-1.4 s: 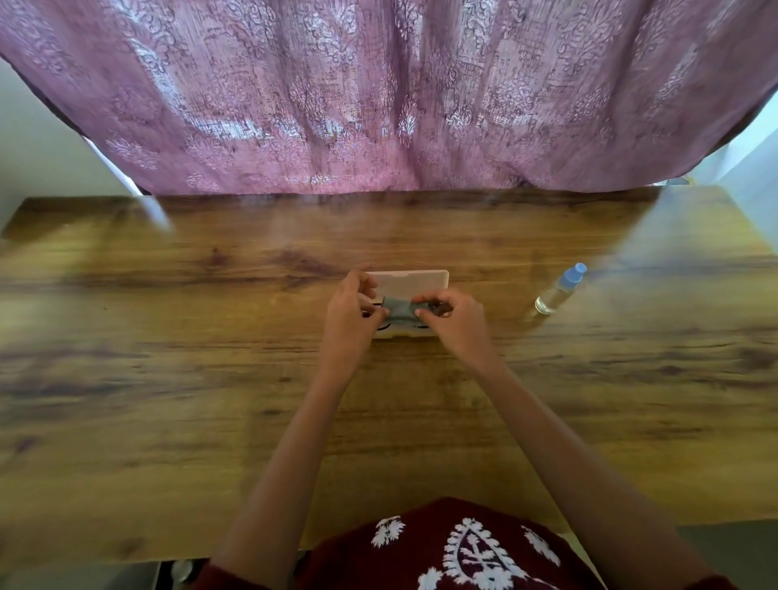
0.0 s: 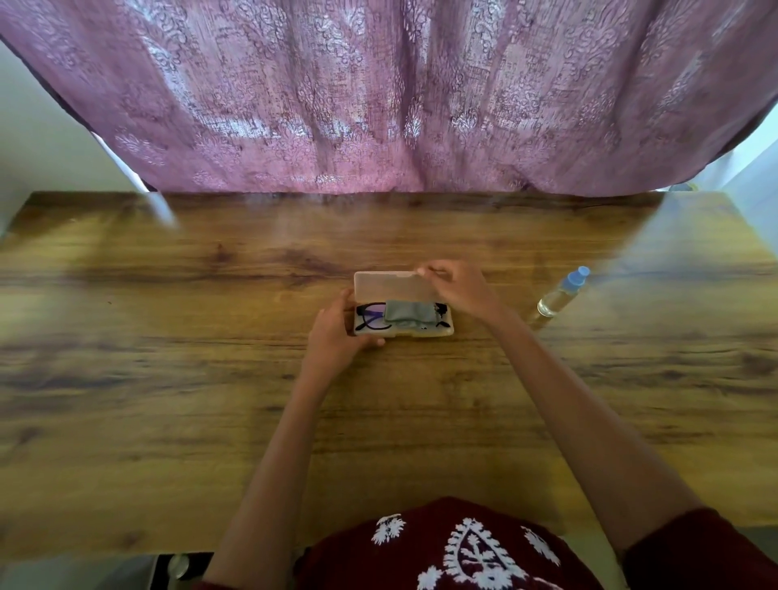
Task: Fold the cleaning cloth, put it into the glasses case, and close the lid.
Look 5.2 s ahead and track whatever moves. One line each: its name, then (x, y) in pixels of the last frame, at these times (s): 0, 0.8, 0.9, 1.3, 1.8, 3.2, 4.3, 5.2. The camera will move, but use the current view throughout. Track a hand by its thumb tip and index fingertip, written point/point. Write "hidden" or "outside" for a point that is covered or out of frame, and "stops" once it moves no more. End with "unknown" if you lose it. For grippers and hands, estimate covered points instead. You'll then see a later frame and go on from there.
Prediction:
translucent plastic glasses case: (404, 307) (403, 316) (404, 317) (405, 318) (436, 305) (425, 268) stops
small spray bottle with blue cap: (563, 292) (563, 292) (563, 292) (563, 292) (563, 292) (563, 292) (567, 289) (500, 259)
left hand: (386, 340)/(355, 287) (384, 338)/(347, 290) (386, 339)/(351, 291) (383, 321)/(361, 307) (407, 309)/(388, 295) (401, 268)/(388, 260) (396, 271)/(379, 257) (394, 272)/(381, 268)
right hand: (420, 269)/(413, 270) (423, 328)/(414, 302) (423, 330)/(415, 304) (421, 331)/(418, 309) (459, 304)/(470, 294) (451, 278)/(464, 258) (552, 292)/(577, 266) (488, 263)/(502, 243)

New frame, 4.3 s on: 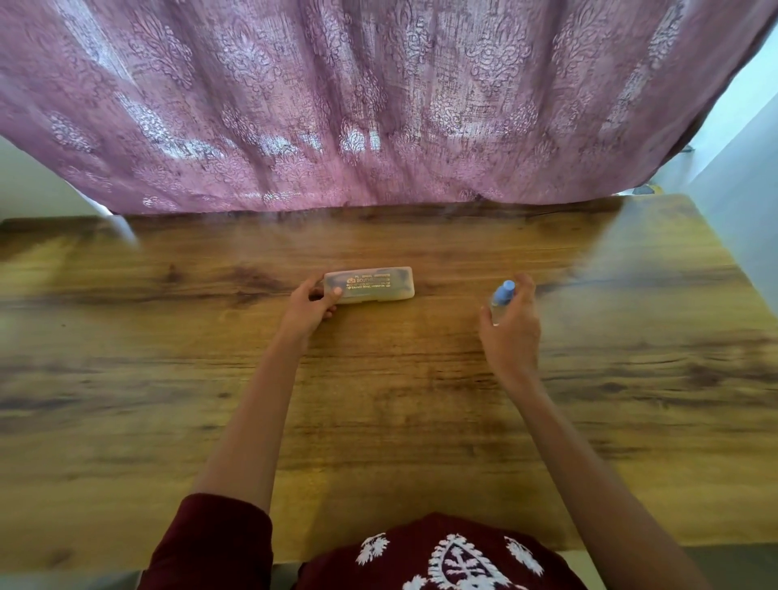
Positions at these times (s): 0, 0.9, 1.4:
small spray bottle with blue cap: (500, 303) (436, 273) (436, 274)
right hand: (484, 306)/(509, 279) (424, 277)/(438, 257) (424, 281)/(445, 254)

